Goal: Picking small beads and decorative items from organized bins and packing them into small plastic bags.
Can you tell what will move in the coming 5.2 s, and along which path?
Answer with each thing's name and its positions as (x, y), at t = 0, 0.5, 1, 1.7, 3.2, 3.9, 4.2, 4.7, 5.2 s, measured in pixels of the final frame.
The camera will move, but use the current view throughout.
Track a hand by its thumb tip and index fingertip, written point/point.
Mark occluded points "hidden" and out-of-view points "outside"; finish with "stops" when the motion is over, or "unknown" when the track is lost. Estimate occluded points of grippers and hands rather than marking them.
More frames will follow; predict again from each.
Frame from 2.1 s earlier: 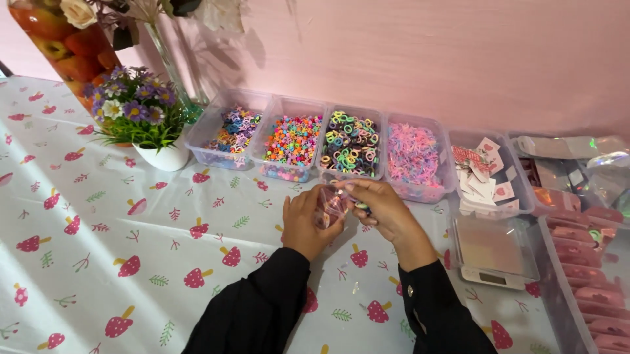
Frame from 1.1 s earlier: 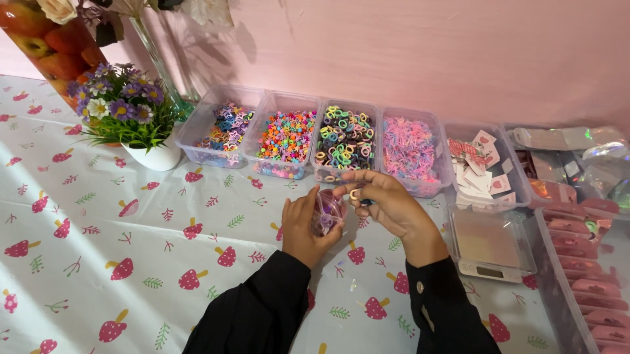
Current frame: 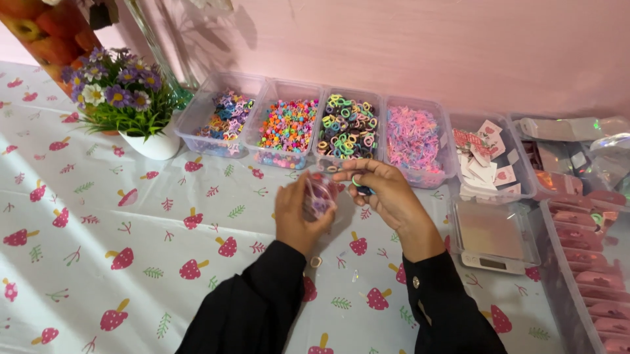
pink holographic zip pouch: (318, 197) (281, 182) (321, 199) (332, 205) (333, 206) (327, 203) (335, 207) (343, 216) (334, 204)
bunch of small colorful hair ties: (361, 186) (365, 190) (370, 194) (365, 198) (369, 196) (364, 194) (364, 199) (367, 198) (369, 198)
small peach hair tie: (316, 262) (314, 266) (344, 195) hidden hidden hidden hidden hidden hidden
left hand: (335, 211)/(306, 172) (302, 189)/(262, 158) (333, 214)/(310, 174) (341, 223)/(323, 180) (344, 222)/(327, 181) (336, 212)/(323, 181) (348, 222)/(329, 184) (355, 234)/(340, 193) (343, 219)/(329, 185)
right hand: (354, 179)/(344, 167) (315, 261)/(317, 257) (349, 198)/(350, 198) (352, 190)/(351, 181) (359, 181)/(352, 175) (365, 196)/(357, 169) (355, 188)/(350, 180) (346, 179)/(342, 181) (365, 184)/(358, 172)

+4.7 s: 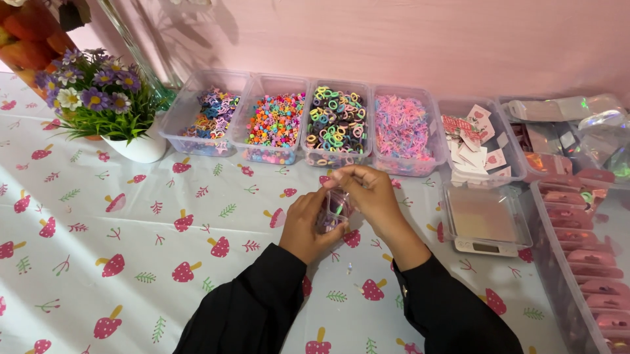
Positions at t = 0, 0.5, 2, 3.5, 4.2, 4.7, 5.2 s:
pink holographic zip pouch: (334, 209) (324, 198) (328, 206) (300, 192) (347, 225) (356, 230) (356, 236)
left hand: (347, 227)/(330, 186) (334, 212)/(318, 179) (341, 221)/(323, 183) (320, 200)/(291, 175) (365, 238)/(342, 196) (372, 250)/(355, 206) (377, 254)/(362, 212)
right hand: (334, 172)/(330, 175) (353, 176)/(346, 164) (344, 185)/(330, 182) (320, 168)/(319, 153) (356, 213)/(356, 208) (355, 230)/(354, 224) (353, 228)/(357, 225)

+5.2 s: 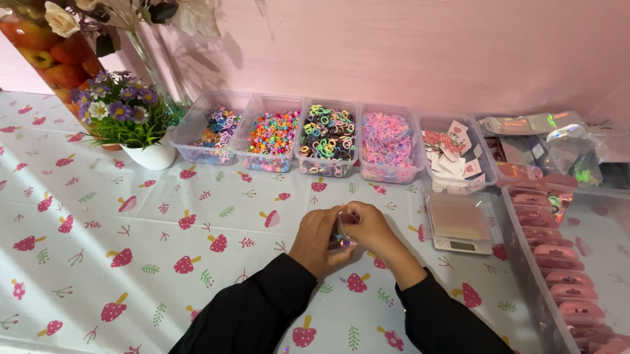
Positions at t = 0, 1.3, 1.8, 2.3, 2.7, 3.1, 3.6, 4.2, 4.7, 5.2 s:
pink holographic zip pouch: (342, 232) (337, 227) (344, 235) (328, 227) (328, 225) (327, 227) (326, 230) (326, 225) (361, 205) outside
left hand: (359, 246)/(345, 207) (339, 225)/(332, 210) (341, 230)/(340, 216) (323, 218)/(322, 209) (324, 217)/(324, 213) (322, 216)/(323, 215) (322, 218)/(323, 216) (318, 213)/(320, 214) (299, 207)/(304, 204) (306, 212)/(296, 205)
right hand: (340, 226)/(343, 224) (341, 218)/(336, 215) (346, 228)/(342, 222) (332, 221)/(332, 214) (328, 214)/(327, 208) (324, 214)/(324, 211) (323, 214)/(323, 212) (330, 211)/(328, 212) (373, 190)/(368, 195) outside

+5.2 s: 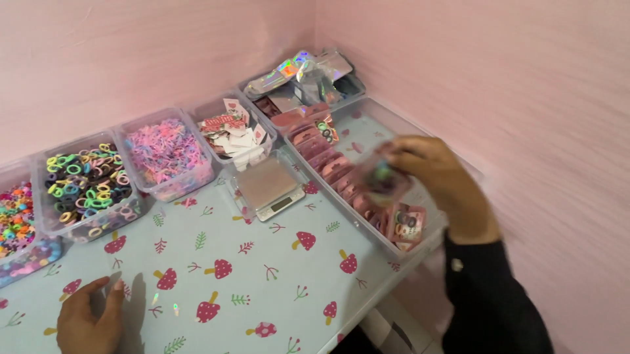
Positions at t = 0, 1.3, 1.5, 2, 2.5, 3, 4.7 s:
pink holographic zip pouch: (382, 180) (403, 226) (406, 227) (405, 228) (402, 230) (399, 230) hidden
left hand: (118, 282)/(105, 282) (123, 283)/(117, 284) (122, 283)/(116, 285) (123, 284)/(116, 284) (123, 282)/(117, 284) (124, 286)/(115, 285) (129, 297)/(104, 286)
right hand: (385, 158)/(385, 164) (409, 236)/(375, 197) (410, 237)/(393, 191) (413, 235)/(391, 178) (398, 233)/(393, 175) (400, 199)/(400, 159) (271, 85)/(273, 89)

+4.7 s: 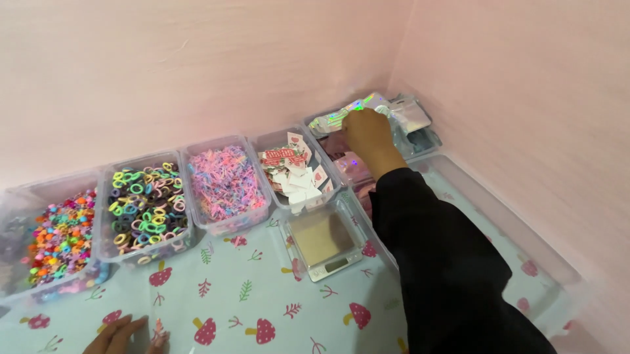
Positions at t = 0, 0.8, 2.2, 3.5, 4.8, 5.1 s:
pink holographic zip pouch: hidden (201, 322) (146, 326) (157, 284) stops
bunch of red and white paper cards: (291, 171) (291, 171) (291, 171) (289, 162) (294, 149) (294, 148)
left hand: (162, 335)/(141, 317) (168, 331)/(161, 318) (179, 327)/(130, 300) (182, 287)/(140, 262) (180, 293)/(137, 268) (178, 294)/(138, 268)
right hand: (349, 132)/(349, 136) (179, 307)/(168, 306) (159, 326)/(143, 325) (302, 165)/(299, 168) (305, 144)/(308, 132) (308, 142)/(308, 136)

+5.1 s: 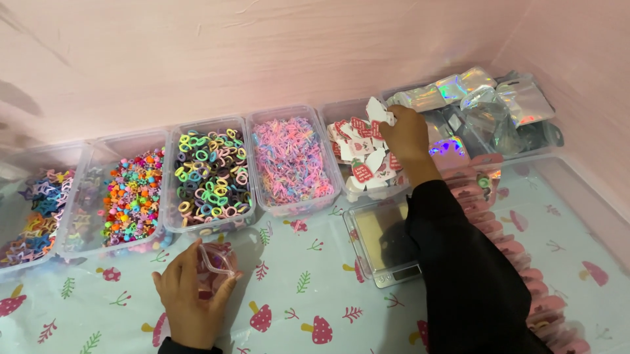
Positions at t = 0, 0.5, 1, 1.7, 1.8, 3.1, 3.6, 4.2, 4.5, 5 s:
pink holographic zip pouch: (215, 267) (214, 268) (214, 269) (214, 269) (212, 269) (215, 268) (215, 268) (225, 277) (242, 287) (266, 228)
bunch of red and white paper cards: (368, 131) (362, 138) (364, 139) (350, 141) (344, 139) (362, 128) (362, 130) (375, 169) stops
left hand: (234, 276)/(198, 244) (238, 277)/(197, 243) (239, 277)/(197, 243) (238, 277)/(198, 242) (237, 278)/(197, 243) (239, 279)/(200, 243) (241, 278)/(200, 242) (250, 288)/(202, 244) (262, 295)/(222, 252) (259, 287)/(211, 254)
right hand: (385, 125)/(385, 117) (370, 136)/(378, 135) (370, 121)/(377, 133) (349, 185)/(360, 122) (344, 177)/(347, 121) (376, 125)/(374, 110) (364, 130)/(375, 126) (307, 164)/(305, 163) (245, 274)/(253, 278) (291, 221)/(286, 210)

